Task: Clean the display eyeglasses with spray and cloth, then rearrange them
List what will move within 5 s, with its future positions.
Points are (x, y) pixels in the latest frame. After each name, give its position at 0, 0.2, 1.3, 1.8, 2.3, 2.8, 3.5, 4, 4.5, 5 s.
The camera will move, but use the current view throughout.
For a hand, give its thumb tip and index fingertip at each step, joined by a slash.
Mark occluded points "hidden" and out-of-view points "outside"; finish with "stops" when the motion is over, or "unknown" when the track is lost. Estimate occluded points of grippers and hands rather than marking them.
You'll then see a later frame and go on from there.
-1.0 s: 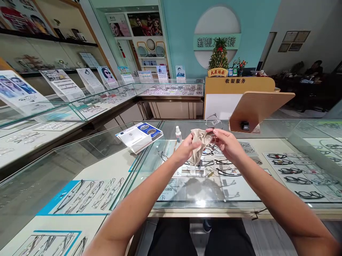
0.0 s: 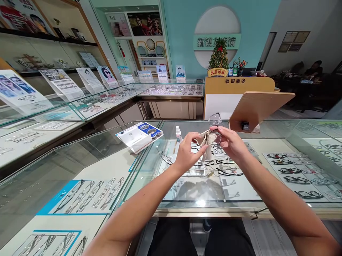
round gray-framed eyeglasses with lens sticker: (215, 129) (215, 128) (210, 137) (209, 136) (207, 140) (209, 139) (212, 129) (213, 128) (211, 131) (208, 100)
beige cleaning cloth: (208, 144) (209, 144) (204, 152) (191, 155) (198, 156) (200, 160) (199, 148) (205, 148) (205, 152) (205, 126)
left hand: (206, 146)/(200, 140) (203, 141)/(200, 142) (202, 141)/(198, 144) (197, 137)/(192, 140) (198, 141)/(194, 142) (197, 144)/(194, 144) (197, 136)/(196, 132) (198, 138)/(199, 136) (212, 151)/(206, 144) (219, 120)/(213, 108)
right hand: (217, 127)/(211, 129) (217, 128)/(211, 129) (212, 137)/(208, 141) (213, 144)/(207, 145) (211, 144)/(205, 148) (218, 151)/(213, 155) (216, 133)/(209, 136) (214, 132)/(208, 133) (212, 135)/(206, 136) (213, 102)/(201, 106)

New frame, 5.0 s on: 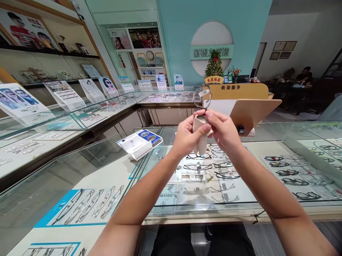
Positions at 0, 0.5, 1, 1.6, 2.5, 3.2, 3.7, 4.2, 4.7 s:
round gray-framed eyeglasses with lens sticker: (203, 110) (204, 103) (204, 101) (206, 102) (204, 106) (203, 115) (201, 120) (204, 121) (202, 123)
beige cleaning cloth: (201, 132) (199, 130) (202, 124) (203, 124) (197, 127) (187, 119) (191, 119) (194, 124) (192, 124)
left hand: (212, 127)/(208, 116) (198, 107)/(208, 109) (212, 116)/(209, 112) (209, 120)/(210, 117) (202, 109)/(204, 112) (183, 100)/(190, 108) (194, 112)/(194, 111) (196, 110)/(196, 113) (190, 104)/(195, 113)
right hand: (206, 113)/(197, 116) (206, 103)/(196, 106) (208, 101)/(199, 106) (210, 102)/(207, 105) (203, 106)/(202, 111) (203, 115)/(206, 120) (201, 119)/(204, 125) (200, 116)/(203, 123) (199, 118)/(203, 126)

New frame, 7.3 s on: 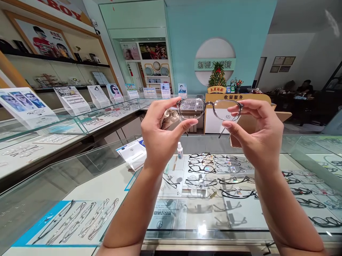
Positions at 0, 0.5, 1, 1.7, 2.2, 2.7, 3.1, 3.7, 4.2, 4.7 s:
round gray-framed eyeglasses with lens sticker: (209, 109) (209, 109) (209, 111) (207, 114) (206, 114) (209, 109) (209, 109) (208, 107) (208, 104) (202, 106)
left hand: (199, 122)/(185, 100) (198, 122)/(186, 103) (200, 122)/(187, 104) (202, 123)/(189, 103) (201, 124)/(190, 102) (198, 121)/(187, 103) (198, 121)/(187, 104) (199, 120)/(186, 100) (198, 119)/(182, 96) (196, 120)/(171, 97)
right hand: (224, 121)/(237, 105) (224, 122)/(233, 105) (223, 125)/(229, 111) (222, 129)/(224, 116) (221, 130)/(223, 117) (224, 123)/(232, 108) (224, 122)/(234, 109) (224, 121)/(229, 103) (225, 121)/(235, 96) (224, 122)/(230, 98)

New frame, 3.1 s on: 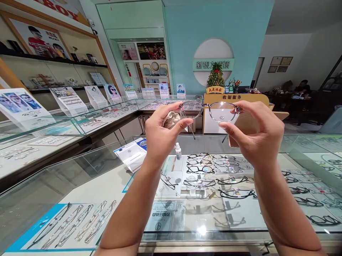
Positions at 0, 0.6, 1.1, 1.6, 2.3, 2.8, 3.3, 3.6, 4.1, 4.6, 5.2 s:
round gray-framed eyeglasses with lens sticker: (206, 110) (205, 107) (204, 105) (199, 107) (203, 109) (206, 111) (205, 110) (204, 108) (219, 119) (215, 113) (191, 191)
beige cleaning cloth: (172, 120) (171, 122) (172, 122) (168, 124) (172, 125) (173, 127) (172, 128) (174, 129) (189, 156) (195, 159) (181, 157)
left hand: (195, 121)/(184, 105) (196, 121)/(182, 100) (196, 119)/(179, 96) (193, 121)/(168, 97) (196, 122)/(172, 100) (198, 124)/(174, 100) (201, 123)/(176, 102) (195, 118)/(177, 103) (201, 118)/(204, 124) (205, 119)/(212, 135) (188, 158)/(187, 161)
right hand: (221, 123)/(230, 109) (221, 121)/(226, 103) (222, 121)/(232, 96) (221, 122)/(227, 98) (235, 110)/(230, 103) (235, 109)/(231, 105) (238, 108)/(234, 106) (239, 111)/(235, 106) (215, 128)/(214, 126) (219, 128)/(217, 126) (198, 193)/(202, 196)

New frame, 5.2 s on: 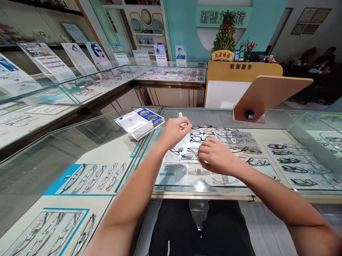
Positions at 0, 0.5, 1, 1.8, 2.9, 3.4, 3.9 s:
round gray-framed eyeglasses with lens sticker: (194, 156) (202, 159) stops
beige cleaning cloth: (183, 126) (198, 147) (195, 143) (193, 133) (197, 136) stops
thin dark-framed eyeglasses: hidden hidden (206, 147) (208, 128) (214, 124) (214, 121) (212, 121)
left hand: (191, 127)/(189, 131) (200, 149)/(201, 149) (200, 144)/(198, 148) (208, 128)/(205, 132) (213, 137)/(211, 130) (212, 134)/(207, 128) (212, 136)/(206, 128)
right hand: (200, 158)/(204, 161) (203, 163)/(203, 166) (203, 163)/(205, 168) (209, 135)/(210, 136) (216, 129)/(232, 111) (223, 130)/(229, 112) (215, 133)/(212, 125)

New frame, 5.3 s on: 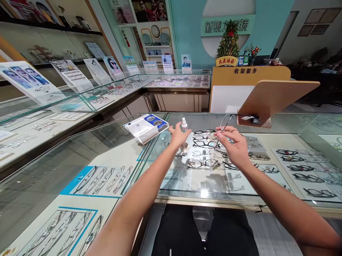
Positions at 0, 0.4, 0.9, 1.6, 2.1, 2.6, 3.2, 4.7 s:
thin dark-framed eyeglasses: (223, 131) (223, 130) (223, 129) (210, 137) (215, 132) (218, 130) stops
small white spray bottle: (184, 126) (183, 126) (183, 119) (195, 130) (200, 136) (190, 124) (185, 130) (185, 131)
left hand: (190, 131)/(181, 124) (187, 129)/(184, 129) (188, 121)/(188, 119) (202, 130)/(200, 135) (209, 138)/(204, 138) (192, 127)/(192, 126) (190, 136)/(185, 131) unknown
right hand: (218, 135)/(214, 137) (218, 135)/(213, 137) (219, 133)/(214, 134) (210, 141)/(204, 146) (216, 135)/(209, 138) (218, 132)/(212, 135) stops

